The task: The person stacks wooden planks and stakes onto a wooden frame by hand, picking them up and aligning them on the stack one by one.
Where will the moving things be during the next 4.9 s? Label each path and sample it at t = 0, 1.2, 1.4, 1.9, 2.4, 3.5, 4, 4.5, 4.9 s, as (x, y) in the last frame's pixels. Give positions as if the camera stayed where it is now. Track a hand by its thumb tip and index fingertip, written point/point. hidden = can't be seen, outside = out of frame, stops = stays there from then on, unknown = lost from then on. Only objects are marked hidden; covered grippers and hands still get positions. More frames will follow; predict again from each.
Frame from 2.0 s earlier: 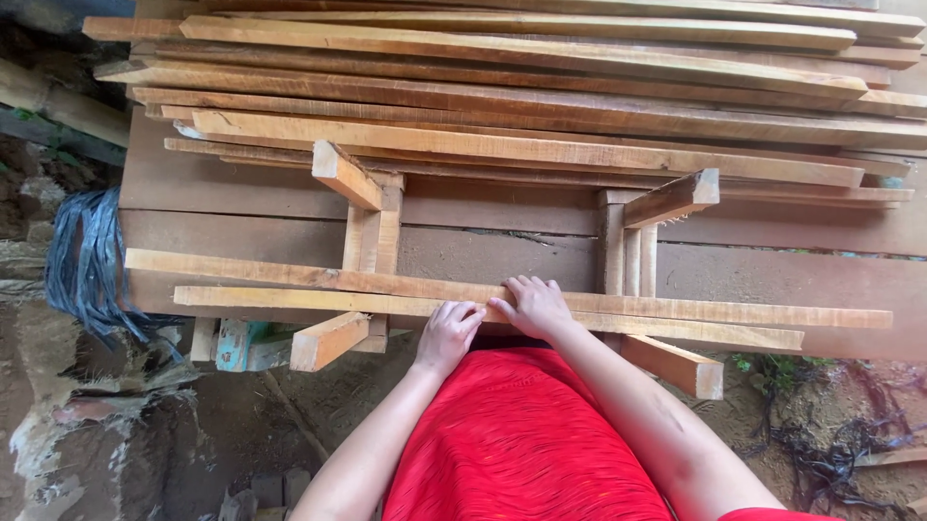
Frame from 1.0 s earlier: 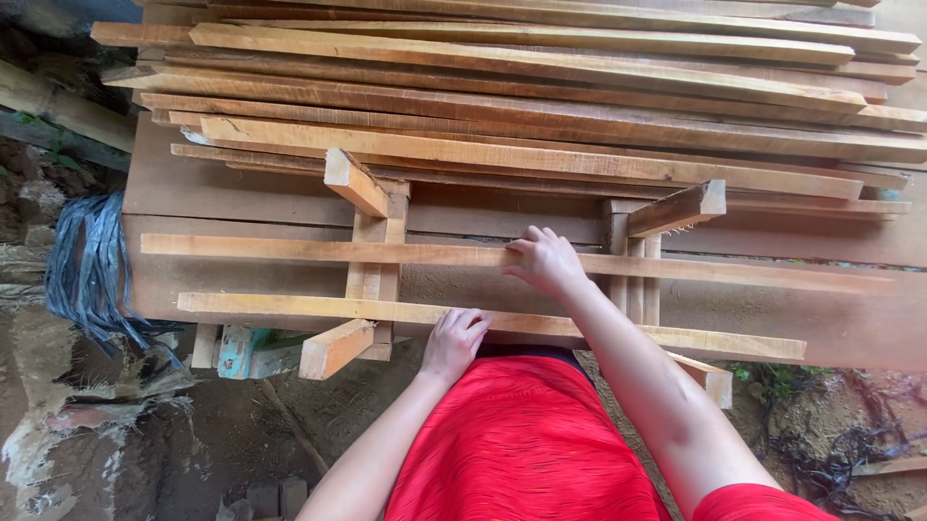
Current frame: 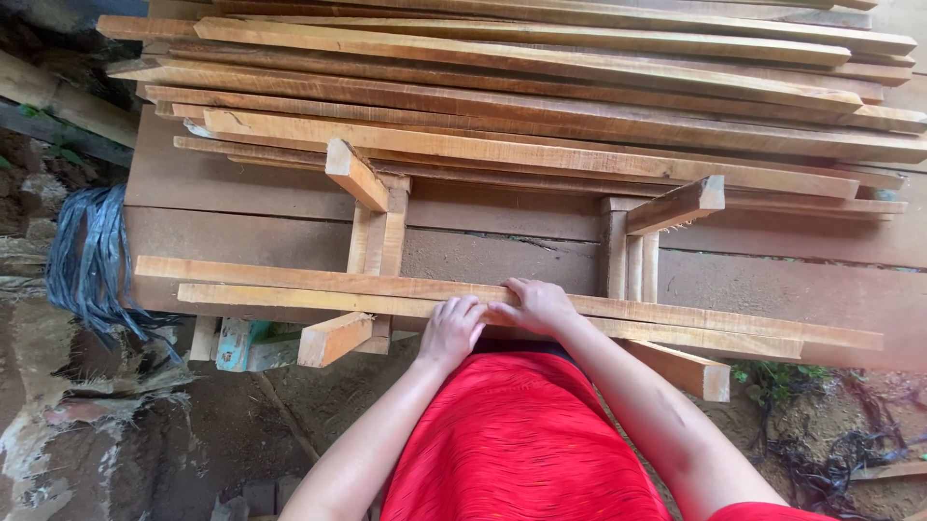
long pale pointed wooden stake: (527, 107) (527, 107) (527, 107) (516, 124) (535, 94) (510, 229) (520, 236) (508, 278) (507, 277)
left hand: (483, 326)/(484, 311) (466, 160)/(450, 128) (458, 135)/(439, 95) (454, 141)/(444, 118) (440, 105)/(437, 78) (466, 258)/(460, 232) (490, 328)/(497, 307) stops
right hand: (491, 306)/(507, 285) (547, 155)/(564, 130) (558, 140)/(583, 106) (565, 146)/(579, 126) (600, 133)/(621, 104) (507, 244)/(528, 218) (492, 240)/(519, 241) (488, 283)/(512, 280) (493, 282)/(518, 281)

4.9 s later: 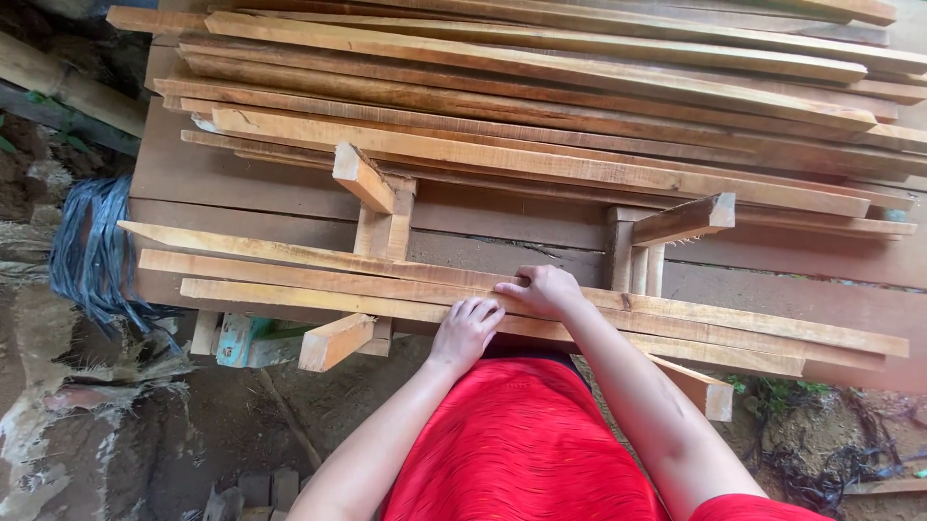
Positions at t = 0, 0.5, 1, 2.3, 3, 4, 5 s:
long pale pointed wooden stake: (511, 285) (514, 284) (516, 275) (516, 282) (515, 281) (530, 243) (530, 243)
shorter golden wooden plank: (539, 162) (539, 162) (539, 162) (539, 162) (539, 162) (536, 165) (527, 294)
left hand: (494, 334)/(501, 312) (493, 333)/(501, 311) (494, 333)/(501, 313) (493, 332)/(501, 311) (493, 331)/(500, 309) (475, 183)/(469, 144) (459, 302)/(466, 275)
right hand: (497, 289)/(522, 288) (496, 292)/(522, 287) (504, 279)/(526, 273) (501, 278)/(511, 269) (492, 291)/(514, 276) (543, 188)/(564, 150) (555, 312)/(565, 284)

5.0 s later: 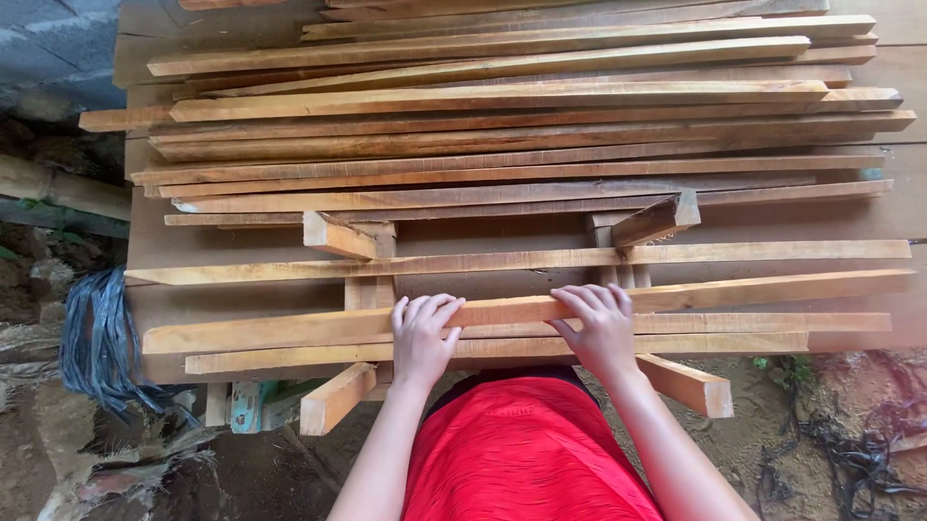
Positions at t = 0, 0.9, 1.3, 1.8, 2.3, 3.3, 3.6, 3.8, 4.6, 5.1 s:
shorter golden wooden plank: (521, 308) (527, 291) (522, 301) (520, 294) (518, 293) (518, 298) (530, 260) (521, 252) stops
yellow wooden plank with angled end: (500, 97) (500, 97) (500, 97) (500, 97) (500, 97) (500, 97) (500, 97) (500, 97) (503, 87) (492, 146)
left hand: (458, 327)/(460, 300) (488, 360)/(490, 336) (488, 356)/(490, 333) (487, 357)/(489, 333) (487, 355)/(489, 332) (486, 355)/(488, 330) (487, 353)/(490, 331) (487, 353)/(489, 333) (459, 117)/(426, 70) (444, 129)/(436, 139)
right hand: (552, 321)/(557, 292) (510, 295)/(520, 284) (508, 307)/(518, 291) (505, 308)/(519, 285) (492, 306)/(504, 281) (489, 318)/(509, 288) (499, 279)/(504, 253) (495, 268)/(506, 241) (530, 111)/(554, 72) (542, 111)/(560, 80)

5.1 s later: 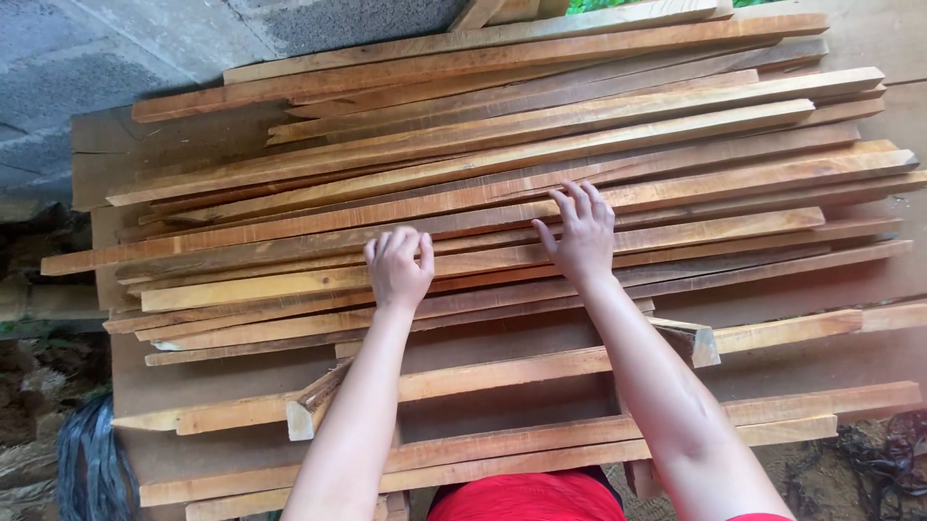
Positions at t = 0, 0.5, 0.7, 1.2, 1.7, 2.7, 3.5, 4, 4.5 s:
long reddish-brown wooden plank: (463, 197) (463, 197) (463, 197) (468, 206) (500, 189) (494, 417) (501, 424) (509, 427) (521, 430)
brown two-toned wooden plank: (519, 214) (517, 230) (521, 242) (513, 252) stops
yellow wooden plank with angled end: (487, 260) (481, 279) stops
left hand: (432, 240)/(424, 246) (436, 255)/(414, 228) (443, 248)/(416, 234) (418, 227)/(404, 197) (427, 209)/(404, 179) (471, 419)/(457, 396) (494, 480)/(480, 446) stops
right hand: (537, 222)/(554, 191) (537, 246)/(552, 215) (537, 237)/(554, 218) (538, 215)/(550, 175) (586, 195)/(609, 159) (535, 425)/(541, 399) (506, 430)/(515, 404) (507, 435)/(525, 406) (503, 443)/(531, 413)

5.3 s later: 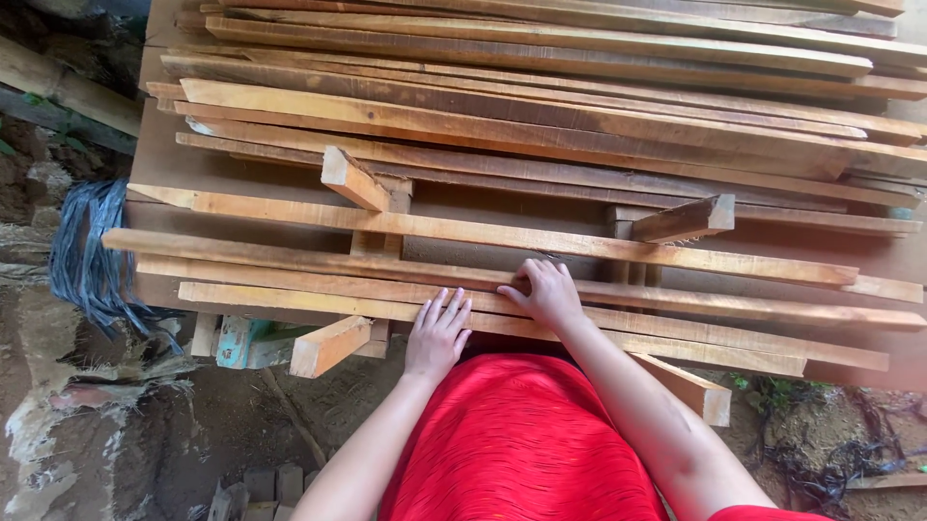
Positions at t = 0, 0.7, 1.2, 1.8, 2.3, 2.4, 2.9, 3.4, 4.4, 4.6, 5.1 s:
shorter golden wooden plank: (520, 236) (520, 236) (520, 236) (522, 240) (523, 240) (524, 241) (523, 254) (511, 312) (513, 304) stops
long reddish-brown wooden plank: (510, 281) (509, 286) (513, 266) (518, 260) (518, 260) (518, 260) (518, 260) (518, 260) (501, 235) (510, 230) (523, 225)
left hand: (469, 332)/(467, 300) (468, 333)/(467, 300) (468, 333)/(466, 303) (469, 334)/(468, 302) (469, 333)/(467, 300) (469, 333)/(467, 301) (479, 332)/(467, 299) (474, 304)/(456, 278) (441, 238)/(457, 215) (446, 242)/(456, 212) (454, 241)/(439, 197)
right hand: (499, 292)/(522, 278) (495, 294)/(516, 275) (524, 283)/(519, 257) (520, 270)/(536, 233) (513, 262)/(529, 228) (517, 252)/(530, 227) (520, 271)/(526, 243) (515, 307)/(522, 289) (545, 247)/(535, 231) (541, 237)/(535, 221) (509, 254)/(526, 221)

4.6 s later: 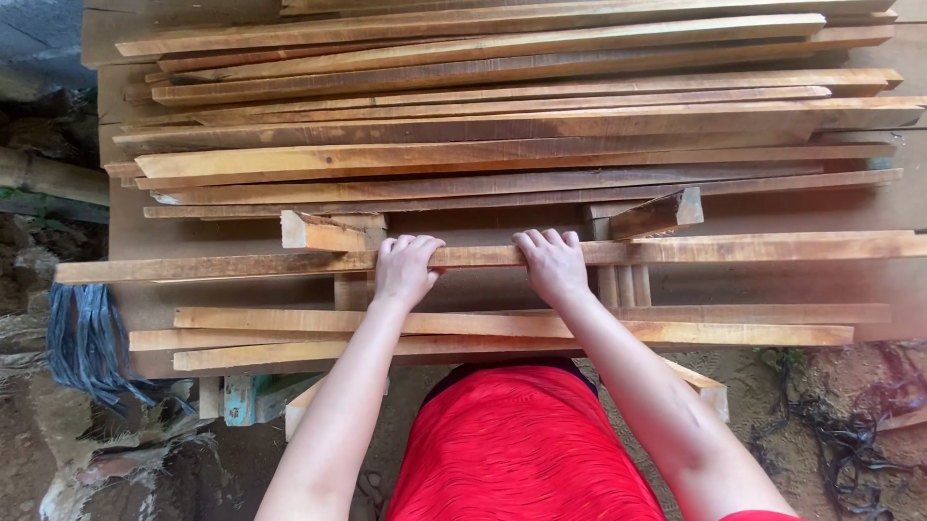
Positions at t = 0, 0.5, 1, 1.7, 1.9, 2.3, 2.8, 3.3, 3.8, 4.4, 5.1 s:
shorter golden wooden plank: (511, 327) (511, 327) (521, 282) (510, 250) stops
brown two-toned wooden plank: (519, 127) (519, 127) (519, 127) (519, 127) (519, 127) (507, 137) (503, 127) (499, 301) (510, 295) (517, 302) hidden
left hand: (434, 272)/(439, 241) (442, 269)/(420, 227) (447, 298)/(444, 272) (452, 225)/(440, 213) (449, 167)/(432, 140) (435, 169)/(404, 132) (418, 136)/(405, 102) (434, 320)/(427, 296) (442, 307)/(427, 287) (461, 342)/(427, 297) (459, 355)/(456, 334)
right hand: (529, 254)/(520, 239) (499, 278)/(510, 243) (509, 295)/(505, 268) (494, 214)/(514, 184) (507, 151)/(534, 105) (507, 155)/(533, 120) (544, 140)/(573, 111) (521, 320)/(526, 291) (510, 301)/(527, 281) (498, 331)/(530, 295) (511, 322)/(522, 301)

